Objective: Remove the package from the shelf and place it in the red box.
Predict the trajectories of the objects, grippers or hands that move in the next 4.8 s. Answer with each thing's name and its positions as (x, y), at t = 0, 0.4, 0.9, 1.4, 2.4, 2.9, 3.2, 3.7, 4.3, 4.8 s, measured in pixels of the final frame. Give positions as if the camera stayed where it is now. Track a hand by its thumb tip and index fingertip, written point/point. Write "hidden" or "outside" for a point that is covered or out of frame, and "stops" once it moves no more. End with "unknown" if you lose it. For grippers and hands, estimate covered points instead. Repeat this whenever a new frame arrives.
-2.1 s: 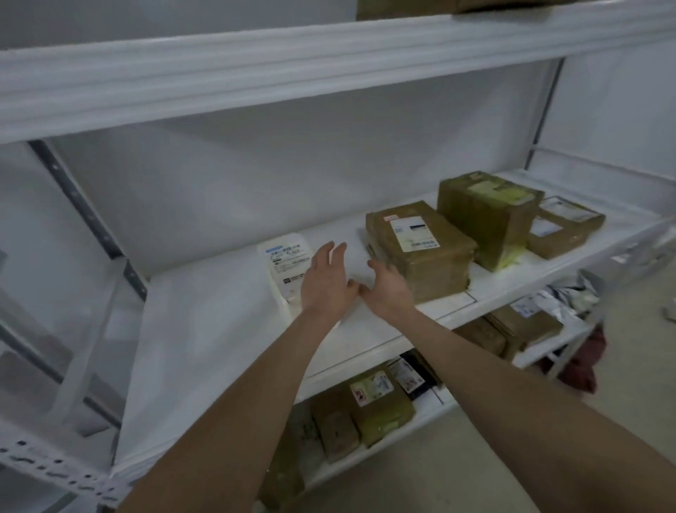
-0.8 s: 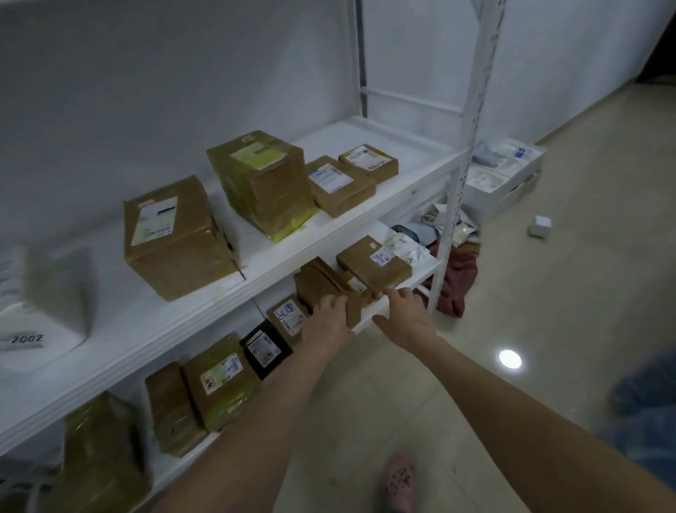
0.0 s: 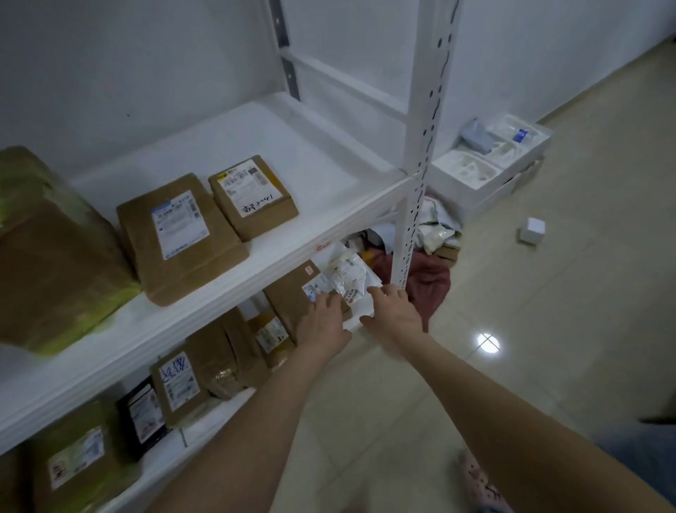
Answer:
flat wide cardboard box with small red sticker: (301, 296) (301, 296) (301, 296) (301, 296) (307, 301) (326, 285) (325, 287) (320, 293) stops
white plastic mailer with yellow-bordered label: (350, 275) (350, 275) (350, 275) (357, 276) (366, 270) stops
left hand: (347, 330)/(338, 295) (381, 310)/(367, 290) (347, 303)/(331, 285) (353, 319)/(341, 316) (317, 330)/(306, 327) (322, 332)/(309, 322) (322, 324)/(311, 309) (337, 302)/(326, 291) (354, 320)/(348, 304) (441, 290)/(435, 277)
right hand: (362, 312)/(370, 288) (388, 299)/(385, 276) (356, 298)/(349, 275) (363, 302)/(358, 290) (345, 303)/(339, 300) (346, 310)/(342, 295) (343, 303)/(346, 276) (354, 272)/(359, 279) (367, 300)/(367, 293) (447, 279)/(448, 273)

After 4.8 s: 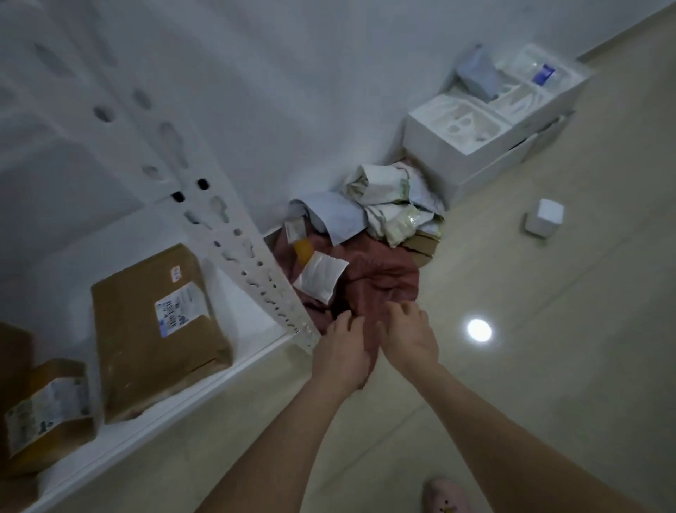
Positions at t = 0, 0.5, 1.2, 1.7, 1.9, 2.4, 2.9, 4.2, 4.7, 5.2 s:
white plastic mailer with yellow-bordered label: (321, 277) (321, 277) (357, 280) (409, 290) (396, 349) (167, 371) (141, 332) (103, 348) stops
small box with yellow tape: (48, 415) (48, 415) (48, 415) (48, 415) (48, 415) (48, 415) (48, 415) (69, 398) (46, 421) (28, 411)
left hand: (364, 340)/(361, 311) (361, 298)/(352, 280) (353, 268)/(352, 265) (373, 303)/(359, 295) (368, 370)/(364, 366) (133, 418)/(117, 395) (134, 368)/(120, 346) (21, 449)/(17, 435) outside outside
right hand: (380, 318)/(387, 303) (379, 287)/(385, 271) (374, 288)/(378, 287) (434, 322)/(431, 305) (426, 387)/(419, 380) (193, 385)/(198, 395) (176, 350)/(173, 320) (71, 436)/(85, 409) (46, 400)/(64, 408) (52, 420)/(53, 404)

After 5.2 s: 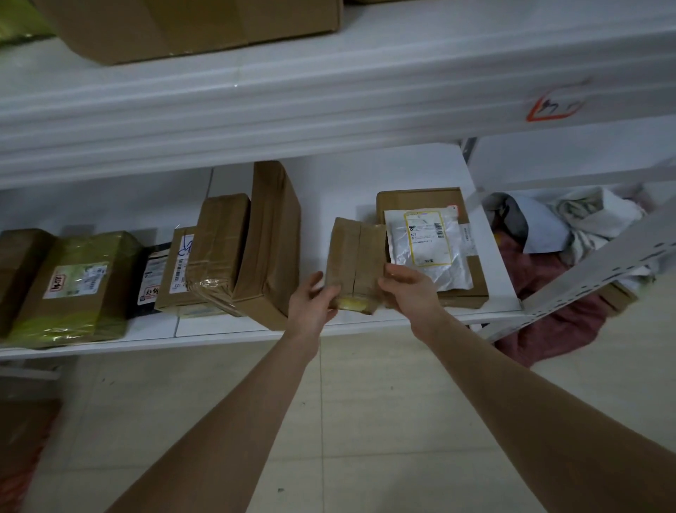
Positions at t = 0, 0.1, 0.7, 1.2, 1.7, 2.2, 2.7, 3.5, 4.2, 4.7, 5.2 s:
small box with yellow tape: (356, 265) (342, 261) (363, 262) (368, 262) (377, 264) stops
long flat cardboard box with 010 label: (269, 244) (269, 244) (269, 244) (269, 244) (269, 244) (306, 243) (329, 245) (346, 291) (273, 319) (41, 410) outside
medium taped brown box with white label: (218, 249) (218, 249) (218, 249) (218, 249) (218, 249) (226, 244) (225, 246) (244, 254) stops
left hand: (340, 284)/(321, 274) (341, 285)/(308, 264) (364, 298)/(361, 263) (369, 287)/(368, 261) (230, 278)/(228, 246) (216, 300)/(224, 255) (210, 304)/(211, 259) (279, 331)/(275, 290) (171, 408)/(169, 333) outside outside
right hand: (379, 281)/(377, 270) (379, 277)/(382, 266) (396, 303)/(394, 273) (407, 295)/(407, 270) (259, 300)/(272, 256) (273, 288)/(300, 282) (329, 319)/(336, 300) (363, 342)/(387, 293) (285, 370)/(316, 326) (39, 475)/(52, 394) outside

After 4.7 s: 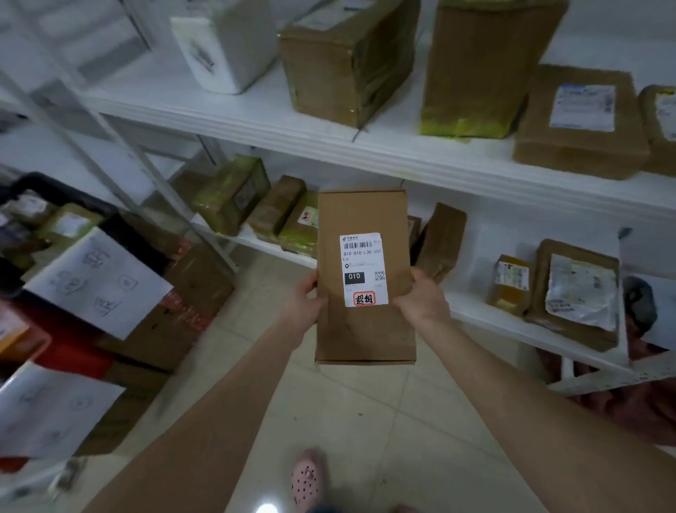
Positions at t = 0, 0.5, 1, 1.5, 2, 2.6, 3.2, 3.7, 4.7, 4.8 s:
long flat cardboard box with 010 label: (364, 276) (194, 270) (4, 276) outside outside outside outside outside hidden hidden
left hand: (333, 291)/(326, 268) (158, 296)/(158, 277) outside outside outside outside outside outside (198, 262)/(207, 222) (227, 264)/(238, 225)
right hand: (395, 296)/(398, 269) (224, 272)/(232, 244) (49, 272)/(51, 248) outside outside outside outside outside (217, 262)/(243, 234) (246, 267)/(273, 238)

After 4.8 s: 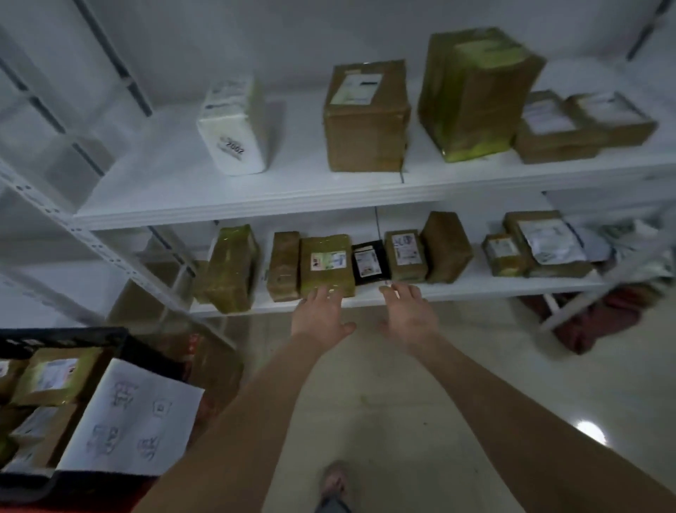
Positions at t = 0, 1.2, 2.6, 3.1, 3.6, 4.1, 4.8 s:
medium taped brown box with white label: (446, 246) (473, 233) (486, 257) (471, 247) (480, 247) (472, 249) (472, 249)
left hand: (355, 321)/(341, 283) (475, 257)/(454, 246) (468, 267)/(453, 268) (454, 258)/(444, 257) (458, 271)/(444, 260) (408, 267)/(396, 262) (403, 275)/(394, 265)
right hand: (375, 316)/(381, 282) (493, 261)/(498, 251) (501, 275)/(506, 266) (490, 266)/(495, 251) (479, 272)/(481, 251) (418, 270)/(425, 257) (424, 276)/(428, 277)

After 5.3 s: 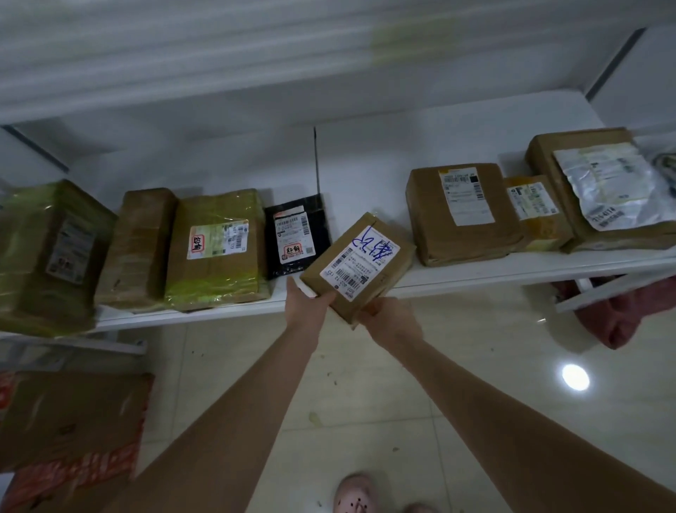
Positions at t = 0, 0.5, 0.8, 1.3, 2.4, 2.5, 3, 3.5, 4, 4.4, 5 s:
small cardboard box with blue handwriting: (359, 265) (353, 272) (357, 280) (368, 265) (396, 227) stops
black plastic mailer with white label: (296, 236) (296, 236) (296, 236) (296, 236) (296, 236) (296, 236) (298, 235) (313, 264) (313, 270) (280, 294) (94, 405)
left hand: (337, 295)/(293, 276) (319, 289)/(324, 321) (317, 295)/(316, 306) (351, 287)/(336, 238) (368, 254)/(356, 233) (345, 269)/(335, 241) (313, 274)/(310, 246) (297, 301)/(297, 279) (273, 298)/(258, 288) (234, 340)/(221, 343) (20, 501)/(5, 471)
right hand: (358, 312)/(358, 317) (341, 289)/(340, 225) (339, 276)/(357, 245) (403, 255)/(403, 246) (411, 258)/(413, 225) (402, 257)/(399, 217) (330, 268)/(325, 237) (327, 281)/(336, 256) (346, 302)/(345, 290) (322, 322)/(327, 291) (153, 411)/(148, 378)

